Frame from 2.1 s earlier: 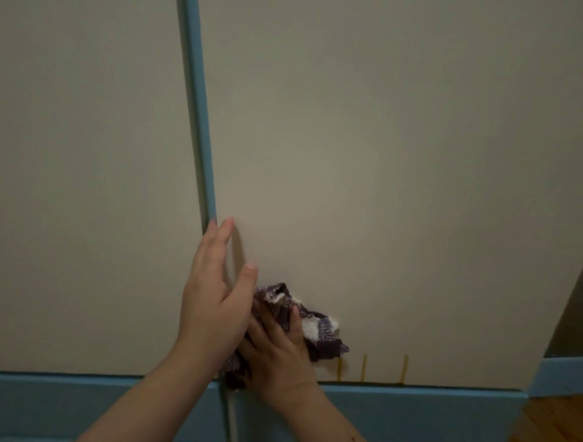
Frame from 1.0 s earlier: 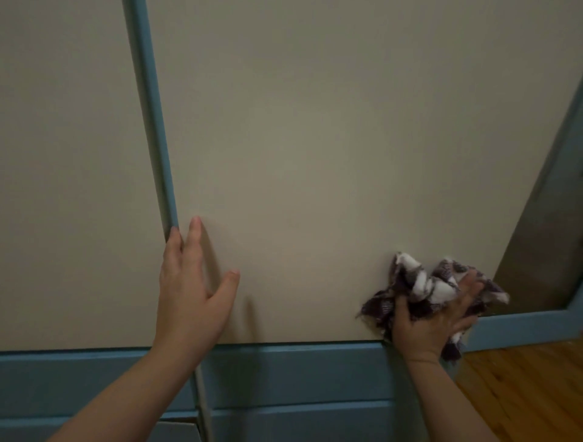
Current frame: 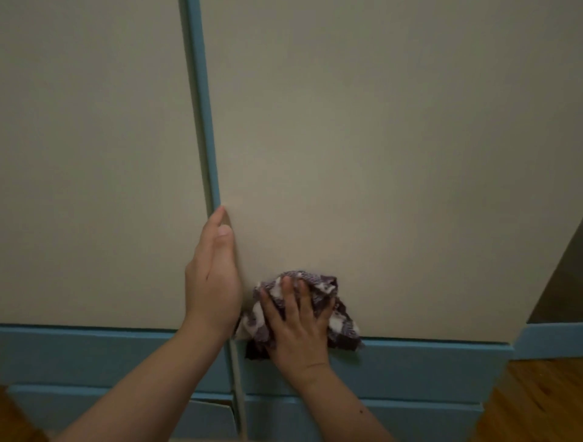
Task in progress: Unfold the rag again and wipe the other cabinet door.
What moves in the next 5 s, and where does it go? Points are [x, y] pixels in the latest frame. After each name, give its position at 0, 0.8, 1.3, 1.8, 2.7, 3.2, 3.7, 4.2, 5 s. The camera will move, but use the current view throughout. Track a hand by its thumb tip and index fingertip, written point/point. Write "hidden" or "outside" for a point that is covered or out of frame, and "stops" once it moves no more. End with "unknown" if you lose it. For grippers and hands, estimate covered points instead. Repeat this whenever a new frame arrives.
purple and white checkered rag: [299, 312] [374, 220] [515, 219] outside outside outside outside hidden hidden
left hand: [221, 227]/[223, 200] [262, 224]/[230, 184] [297, 170]/[241, 118] [349, 33]/outside outside outside outside unknown
right hand: [266, 331]/[263, 280] [325, 233]/[344, 175] [469, 202]/[578, 180] [535, 0]/outside outside outside outside unknown

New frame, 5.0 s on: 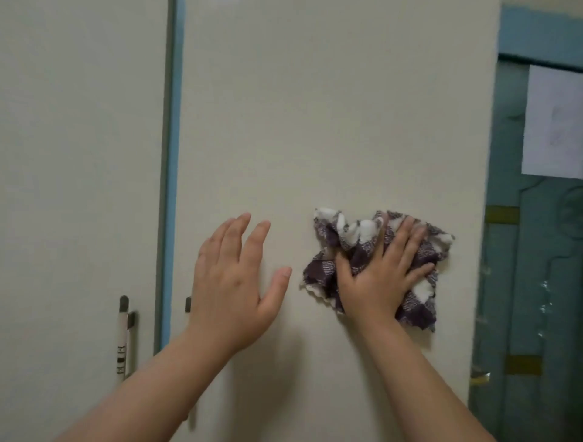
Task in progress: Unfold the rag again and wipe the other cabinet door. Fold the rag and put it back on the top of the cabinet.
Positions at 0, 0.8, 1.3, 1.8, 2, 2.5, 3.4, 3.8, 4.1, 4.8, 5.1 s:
purple and white checkered rag: [378, 260] [320, 262] [296, 321] [199, 373] [179, 392] [220, 383] [20, 380] outside outside outside outside
left hand: [282, 265]/[261, 228] [272, 299]/[271, 313] [266, 288]/[269, 280] [218, 267]/[218, 261] [203, 281]/[202, 273] [172, 361]/[184, 337] [1, 288]/outside outside outside outside outside
right hand: [339, 247]/[396, 210] [315, 236]/[321, 238] [290, 245]/[297, 263] [263, 331]/[260, 375] [220, 342]/[194, 384] [264, 317]/[252, 326] [73, 294]/[85, 298] outside outside outside outside

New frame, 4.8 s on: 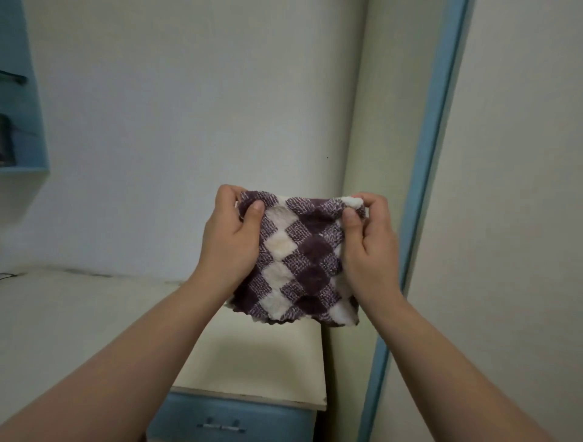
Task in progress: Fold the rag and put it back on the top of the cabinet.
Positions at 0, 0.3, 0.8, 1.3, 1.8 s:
purple and white checkered rag: [298, 257] [244, 222] [232, 220] [246, 260] [251, 313]
left hand: [256, 196]/[249, 197] [215, 169]/[209, 175] [217, 196]/[220, 193] [231, 242]/[234, 240] [236, 296]/[240, 297]
right hand: [348, 207]/[349, 201] [285, 174]/[282, 184] [271, 187]/[264, 198] [266, 256]/[266, 245] [268, 310]/[275, 297]

